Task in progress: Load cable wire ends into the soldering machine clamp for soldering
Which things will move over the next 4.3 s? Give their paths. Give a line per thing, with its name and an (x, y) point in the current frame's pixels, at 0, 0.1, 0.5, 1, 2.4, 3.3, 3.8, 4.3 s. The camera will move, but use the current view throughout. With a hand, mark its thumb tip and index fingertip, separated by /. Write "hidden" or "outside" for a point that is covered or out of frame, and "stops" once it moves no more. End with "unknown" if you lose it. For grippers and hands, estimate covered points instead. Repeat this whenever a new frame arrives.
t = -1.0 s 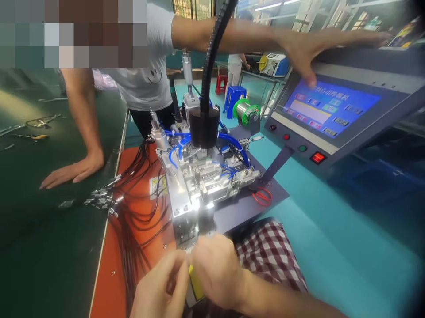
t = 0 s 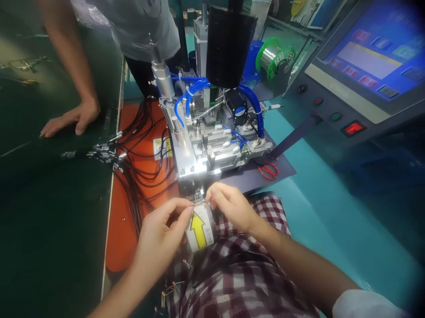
short thin wire with metal end: (200, 203) (200, 203) (198, 202) (199, 203) (197, 214) (197, 208) stops
left hand: (194, 209)/(193, 213) (193, 208)/(193, 212) (193, 208)/(192, 212) (193, 210)/(192, 212) (199, 219)/(197, 224) (197, 212)/(193, 217) stops
right hand: (210, 191)/(208, 205) (208, 192)/(207, 204) (203, 199)/(206, 205) (203, 198)/(208, 204) (197, 211)/(201, 215) (199, 208)/(202, 212) stops

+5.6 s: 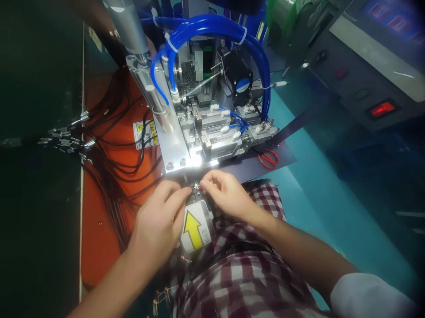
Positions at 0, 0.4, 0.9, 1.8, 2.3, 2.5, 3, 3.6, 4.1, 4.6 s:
short thin wire with metal end: (197, 187) (197, 188) (196, 188) (195, 187) (196, 186) (196, 186) (196, 186) (196, 186) (193, 201) (193, 204)
left hand: (183, 198)/(192, 192) (182, 197)/(190, 193) (181, 198)/(188, 194) (177, 200)/(190, 192) (175, 201)/(192, 191) (175, 201)/(192, 191) (174, 202)/(191, 192) (176, 200)/(192, 191) (192, 207)/(195, 206) (195, 207)/(193, 206)
right hand: (200, 183)/(205, 190) (201, 184)/(204, 191) (200, 184)/(204, 191) (197, 183)/(203, 191) (200, 184)/(203, 190) (198, 184)/(203, 188) (197, 183)/(203, 188) (198, 183)/(204, 189) (199, 194)/(202, 205) (197, 202)/(199, 210)

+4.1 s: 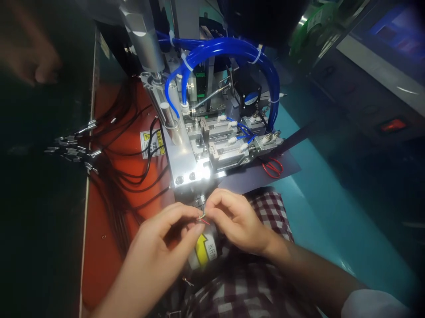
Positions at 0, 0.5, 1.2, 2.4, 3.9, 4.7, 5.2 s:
short thin wire with metal end: (202, 216) (202, 219) (200, 219) (204, 199) stops
left hand: (201, 223)/(204, 221) (204, 224)/(201, 221) (200, 217)/(193, 220) (187, 214)/(201, 206) (187, 213)/(199, 204) stops
right hand: (208, 209)/(211, 220) (206, 217)/(208, 226) (202, 216)/(208, 222) (206, 196)/(212, 201) (211, 197)/(213, 204) (207, 197)/(212, 200) (208, 196)/(211, 201)

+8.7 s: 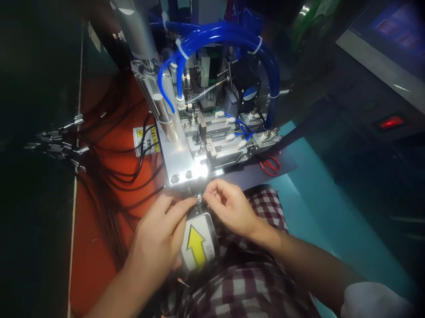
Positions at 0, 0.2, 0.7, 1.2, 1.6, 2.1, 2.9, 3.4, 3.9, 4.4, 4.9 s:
short thin wire with metal end: (201, 198) (200, 198) (201, 197) (201, 198) (201, 197) (199, 198) (200, 197) (200, 198) (200, 197) (198, 197) (191, 200)
right hand: (206, 196)/(208, 200) (205, 195)/(209, 200) (205, 194)/(207, 197) (205, 195)/(207, 199) (208, 193)/(208, 199) (202, 194)/(204, 199) (203, 194)/(206, 199) (205, 194)/(206, 199) (206, 192)/(206, 198) (206, 193)/(206, 199) (196, 199)/(197, 200)

